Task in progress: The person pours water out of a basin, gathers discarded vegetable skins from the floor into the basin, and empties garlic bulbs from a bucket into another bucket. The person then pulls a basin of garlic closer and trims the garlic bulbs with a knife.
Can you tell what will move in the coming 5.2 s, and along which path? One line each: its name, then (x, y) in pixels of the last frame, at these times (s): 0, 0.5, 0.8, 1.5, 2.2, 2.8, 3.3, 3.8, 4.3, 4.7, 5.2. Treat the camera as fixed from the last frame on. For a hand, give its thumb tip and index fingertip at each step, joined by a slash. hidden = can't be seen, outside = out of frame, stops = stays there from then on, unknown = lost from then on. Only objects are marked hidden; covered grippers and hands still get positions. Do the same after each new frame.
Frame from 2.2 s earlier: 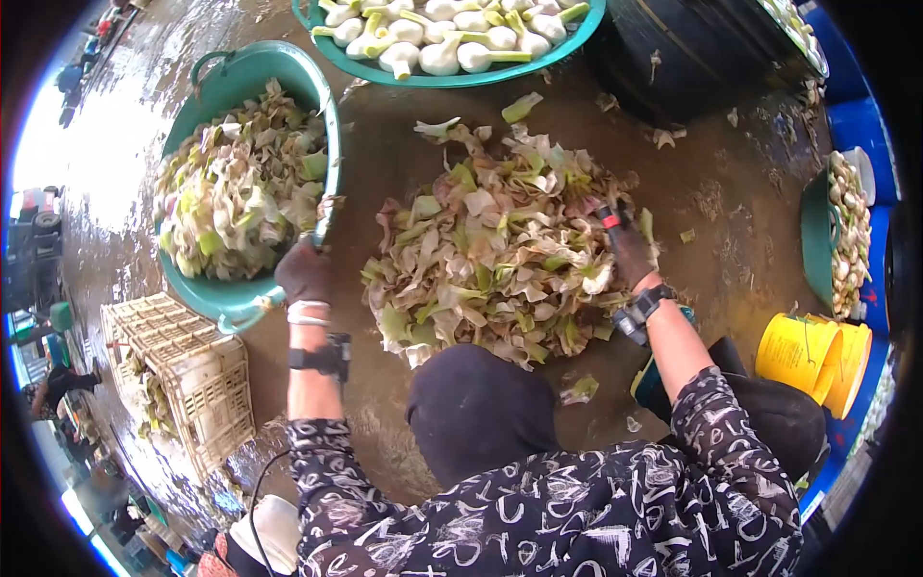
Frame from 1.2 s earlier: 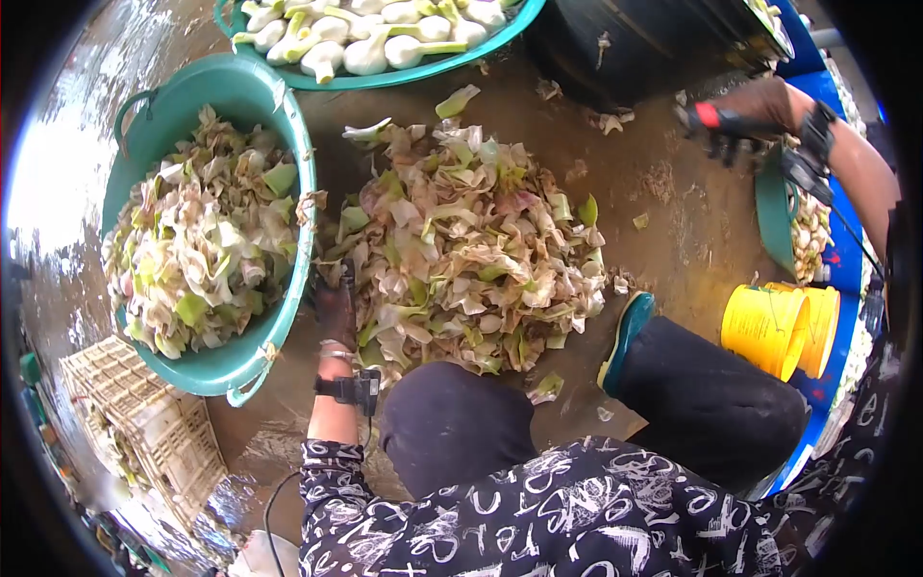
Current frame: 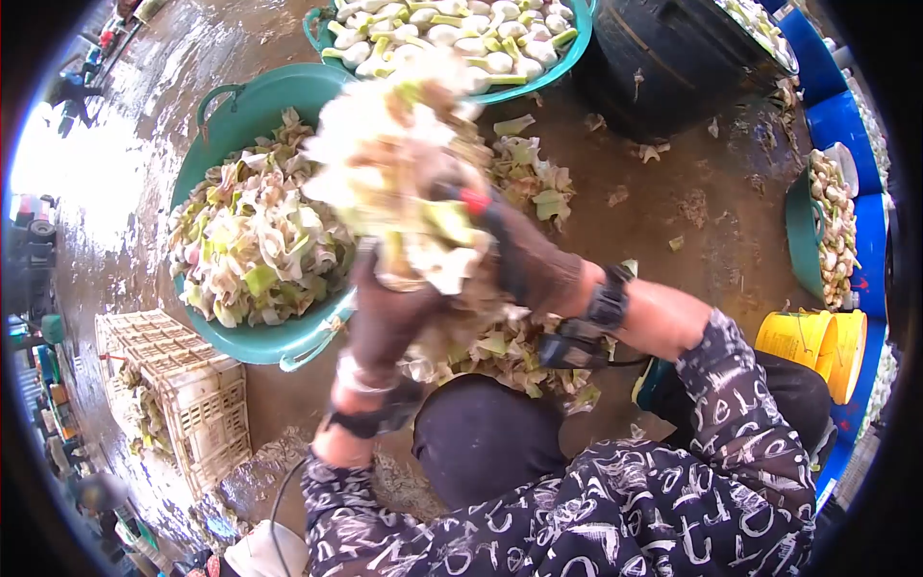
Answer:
pile of garlic skins: (404, 173) (507, 317) (507, 326) (328, 237) (498, 192) (519, 348) (497, 304) (528, 369) (539, 371) (546, 385) (549, 363)
small knife with red band: (473, 201) (619, 221) (610, 289) (355, 186) (502, 166) (576, 321) (508, 282) (479, 157) (499, 361) (606, 351) (550, 367)
left hand: (443, 263)/(416, 230) (400, 380)/(357, 338) (438, 379)/(401, 326) (316, 290)/(307, 265) (498, 158)/(467, 138) (459, 382)/(433, 313) (506, 327)/(495, 268) (395, 265)/(387, 195) (334, 268)/(314, 249) (468, 385)/(453, 343) (535, 381)/(544, 344)
right hand: (454, 196)/(418, 178) (609, 212)/(610, 220) (607, 288)/(612, 280) (332, 174)/(307, 182) (499, 164)/(508, 147) (570, 313)/(592, 294) (498, 276)/(483, 267) (470, 152)/(493, 138) (495, 352)/(469, 326) (596, 360)/(614, 329) (546, 362)/(543, 359)

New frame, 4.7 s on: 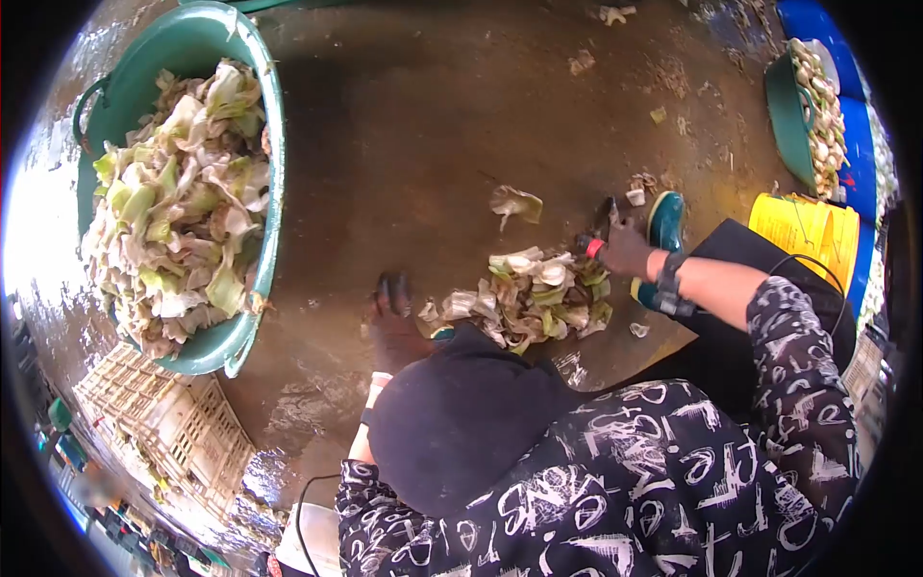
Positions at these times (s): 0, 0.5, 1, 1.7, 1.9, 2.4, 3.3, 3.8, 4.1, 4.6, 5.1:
pile of garlic skins: (531, 299) (530, 274) (407, 213) (492, 314) (472, 299) (487, 200) (96, 259) hidden hidden hidden hidden
small knife with red band: (594, 248) (533, 281) (417, 211) (528, 340) (567, 297) (639, 204) (202, 184) (279, 152) (303, 264) (318, 193) (289, 150)
left hand: (439, 320)/(408, 276) (517, 298)/(519, 251) (418, 271)/(396, 188) (486, 320)/(463, 297) (488, 303)/(460, 273) (409, 287)/(339, 238) (140, 267)/(78, 263) (252, 284)/(232, 255) (280, 264)/(244, 225) (302, 322)/(262, 296) (281, 278)/(260, 254)
right hand: (585, 261)/(599, 220) (527, 277)/(522, 272) (400, 198)/(381, 195) (533, 325)/(506, 271) (480, 311)/(475, 282) (639, 195)/(650, 144) (195, 177)/(171, 95) (265, 154)/(261, 140) (288, 260)/(284, 243) (299, 199)/(307, 182) (279, 149)/(273, 149)

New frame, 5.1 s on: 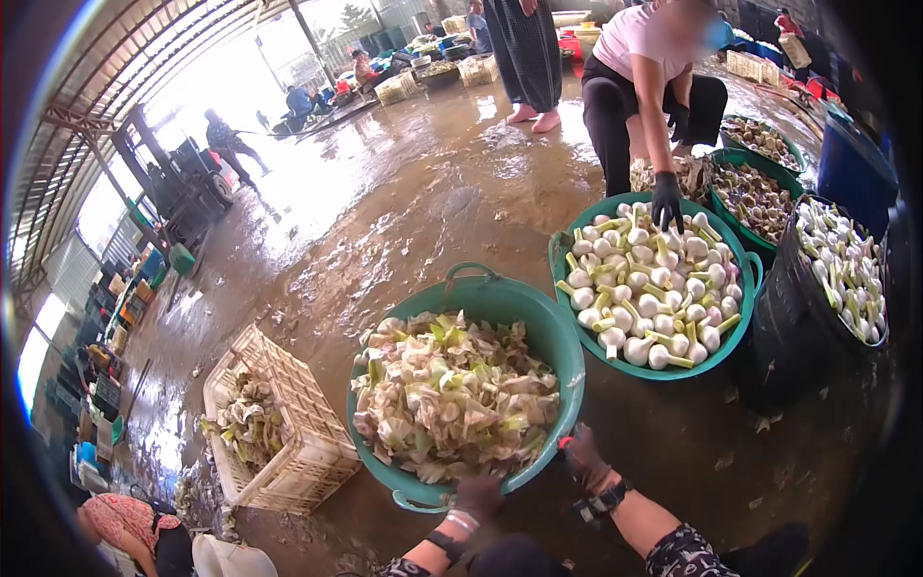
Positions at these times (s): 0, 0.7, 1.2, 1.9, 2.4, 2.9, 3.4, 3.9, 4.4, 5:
green basin of garlic skins: (466, 391) (448, 373) (450, 373) (442, 365) (450, 350) stops
small knife with red band: (564, 443) (686, 327) (772, 309) (805, 402) hidden hidden hidden hidden hidden hidden
left hand: (505, 490)/(504, 471) (504, 448)/(498, 439) (507, 457)/(499, 452) (522, 439)/(511, 434) outside/(313, 557) outside/(252, 575) (438, 446)/(415, 415) (726, 238)/(698, 241) (820, 184)/(807, 162) (832, 199)/(829, 199)
right hand: (560, 438)/(557, 435) (673, 320)/(689, 339) (769, 308)/(782, 320) (805, 410)/(808, 409) unknown

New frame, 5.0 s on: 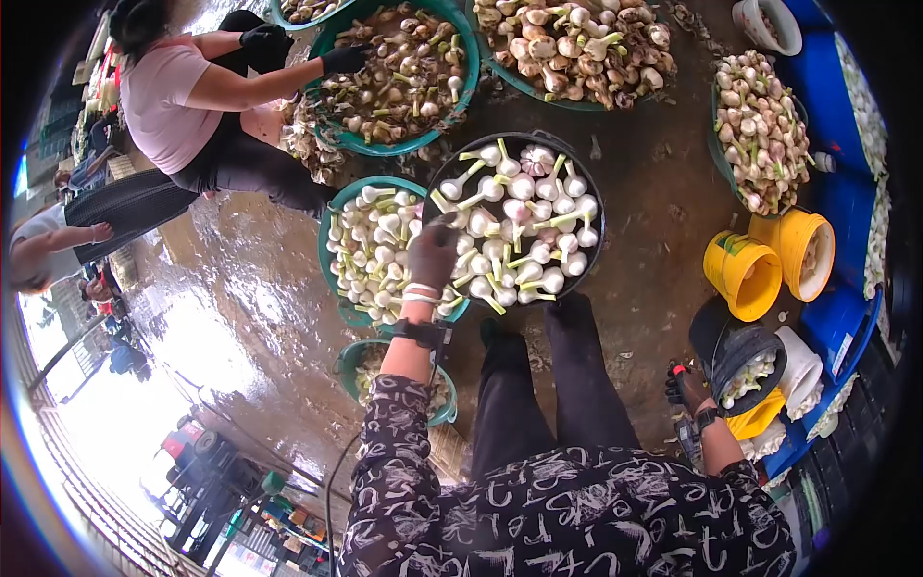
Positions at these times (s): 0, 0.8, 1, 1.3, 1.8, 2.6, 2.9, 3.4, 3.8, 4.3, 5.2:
small knife with red band: (678, 371) (684, 356) (691, 360) (703, 385) (708, 431) (732, 305) (742, 310) (751, 360) (765, 428) (742, 508) (729, 512)
yellow bucket with green label: (741, 274) (741, 274) (741, 274) (741, 274) (741, 274) (743, 277) (749, 280) (763, 322) (808, 373) (768, 461) (769, 450)
left hand: (454, 232)/(451, 220) (476, 392)/(471, 382) (489, 416)/(482, 421) (510, 401)/(489, 382) (522, 409)/(515, 396) (666, 380)/(652, 360) (688, 364)/(681, 343) (763, 379)/(771, 357) (797, 430)/(800, 415) (797, 449)/(793, 439) (803, 429)/(800, 428)
right hand: (676, 363)/(673, 375) (682, 349)/(681, 360) (688, 354)/(685, 364) (703, 384)/(698, 394) (702, 431)/(701, 434) (737, 305)/(733, 302) (745, 308)/(742, 306) (758, 361)/(749, 357) (769, 426)/(764, 421) (747, 505)/(746, 500) (736, 500)/(735, 495)

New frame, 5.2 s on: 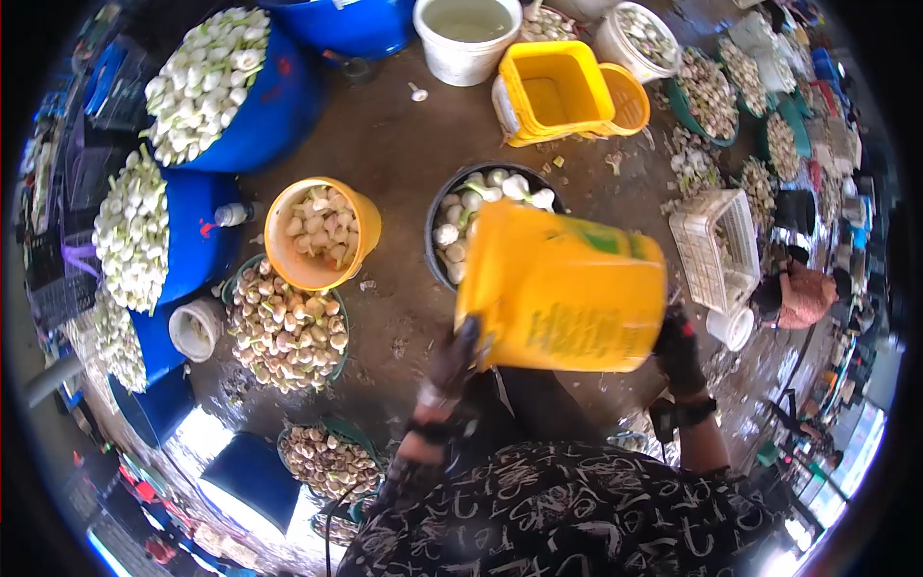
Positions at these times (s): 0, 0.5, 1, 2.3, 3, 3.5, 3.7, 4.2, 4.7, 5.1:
small knife with red band: (687, 329) (561, 239) (606, 279) (589, 309) (482, 335) (446, 351) (382, 383) (326, 411) (300, 382) (305, 393)
yellow bucket with green label: (560, 288) (378, 371) (401, 396) (423, 416) (386, 437) (355, 470) (355, 478) (335, 434) (307, 390) (287, 412)
left hand: (470, 325)/(475, 323) (347, 415)/(358, 424) (365, 439)/(382, 449) (399, 445)/(405, 448) (386, 473)/(399, 479) (374, 486)/(377, 487) (369, 489)/(373, 492) (343, 444)/(345, 446) (358, 470)/(361, 470) (409, 477)/(416, 476)
right hand: (665, 320)/(656, 315) (563, 240)/(568, 230) (602, 270)/(600, 271) (579, 308)/(574, 310) (477, 334)/(478, 333) (441, 352)/(446, 356) (377, 385)/(386, 387) (328, 418)/(333, 422) (309, 388)/(309, 388) (275, 424)/(277, 422)

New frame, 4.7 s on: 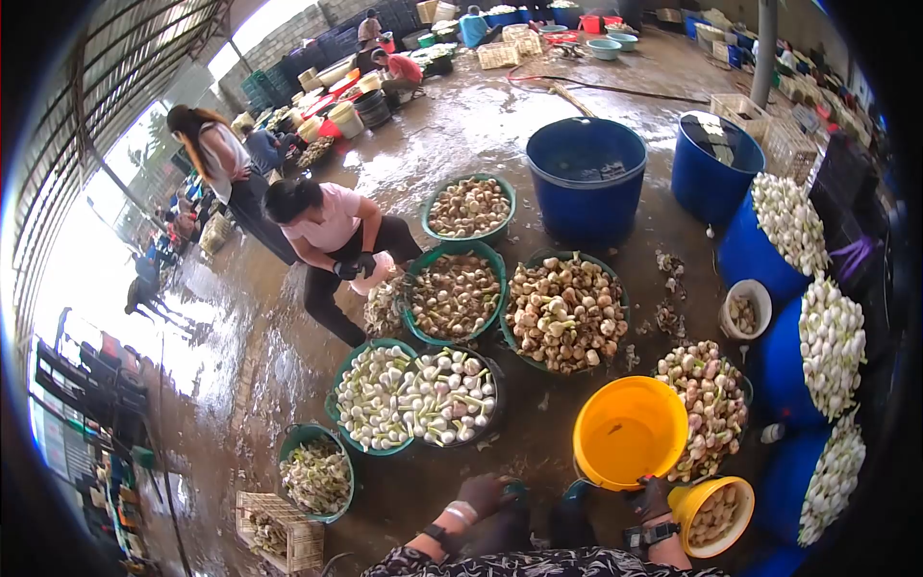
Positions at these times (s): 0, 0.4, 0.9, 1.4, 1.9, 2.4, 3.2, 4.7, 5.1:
small knife with red band: (648, 477) (635, 477) (618, 476) (600, 474) (679, 429) (634, 517) hidden (669, 537) (694, 539)
yellow bucket with green label: (630, 433) (631, 419) (661, 174) (576, 437) (667, 368) (619, 476) (726, 270) (643, 474) (616, 475)
left hand: (517, 497)/(513, 482) (457, 515)/(451, 501) (417, 501)/(412, 489) (433, 507)/(429, 498) (497, 507)/(492, 496) (532, 512)/(529, 502) (480, 513)/(476, 502) (620, 481)/(620, 475) (604, 484)/(595, 477)
right hand: (633, 485)/(634, 476) (654, 455)/(651, 446) (698, 262)/(681, 249) (603, 461)/(601, 455) (677, 426)/(675, 418) (638, 510)/(632, 509) (723, 348)/(708, 338) (668, 530)/(667, 524) (698, 536)/(697, 533)

